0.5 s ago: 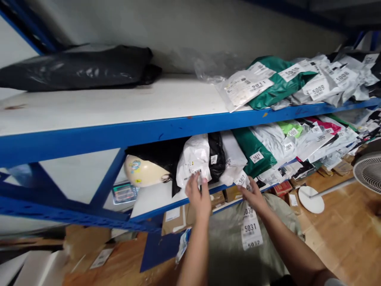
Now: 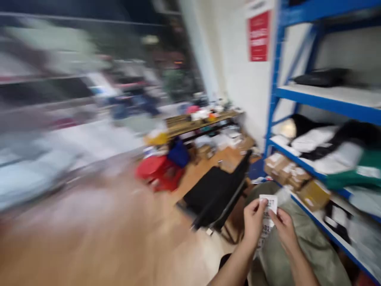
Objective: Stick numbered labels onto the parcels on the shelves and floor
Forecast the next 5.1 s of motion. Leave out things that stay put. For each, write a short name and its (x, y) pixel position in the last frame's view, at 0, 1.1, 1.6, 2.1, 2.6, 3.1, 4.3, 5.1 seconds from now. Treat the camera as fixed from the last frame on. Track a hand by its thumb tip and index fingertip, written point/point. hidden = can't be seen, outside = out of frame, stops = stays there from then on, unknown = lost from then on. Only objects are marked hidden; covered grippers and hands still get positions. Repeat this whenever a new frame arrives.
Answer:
strip of numbered labels: (266, 218) hidden outside outside outside outside outside outside
label 5027: (269, 202) hidden outside hidden hidden hidden hidden hidden

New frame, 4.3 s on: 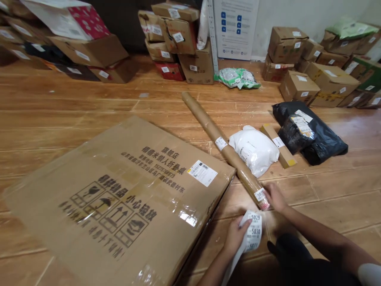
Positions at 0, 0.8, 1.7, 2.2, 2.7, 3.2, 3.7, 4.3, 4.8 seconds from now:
strip of numbered labels: (251, 234) (262, 193) (269, 183) (281, 190) (287, 184) (289, 186) (288, 179) (296, 162) (297, 164)
label 5029: (255, 217) (258, 183) (264, 158) stops
label 5031: (252, 245) (266, 201) (278, 182) (283, 174) (288, 171) (290, 156) stops
label 5032: hidden hidden hidden (285, 183) (289, 178) (294, 181) (289, 175) (295, 157) (303, 135)
left hand: (253, 220)/(252, 223) (261, 179)/(259, 186) (268, 183)/(266, 189) (278, 177)/(278, 180) (290, 169)/(286, 174) (293, 177)/(289, 186) (289, 170)/(286, 176) (300, 153)/(295, 159) (299, 155)/(293, 163)
right hand: (264, 193)/(265, 187) (260, 180)/(258, 181) (271, 161)/(267, 162) (288, 176)/(286, 179) (290, 170)/(288, 172) (291, 153)/(293, 155) (291, 159)/(291, 160) (298, 154)/(296, 158) (305, 133)/(306, 130)

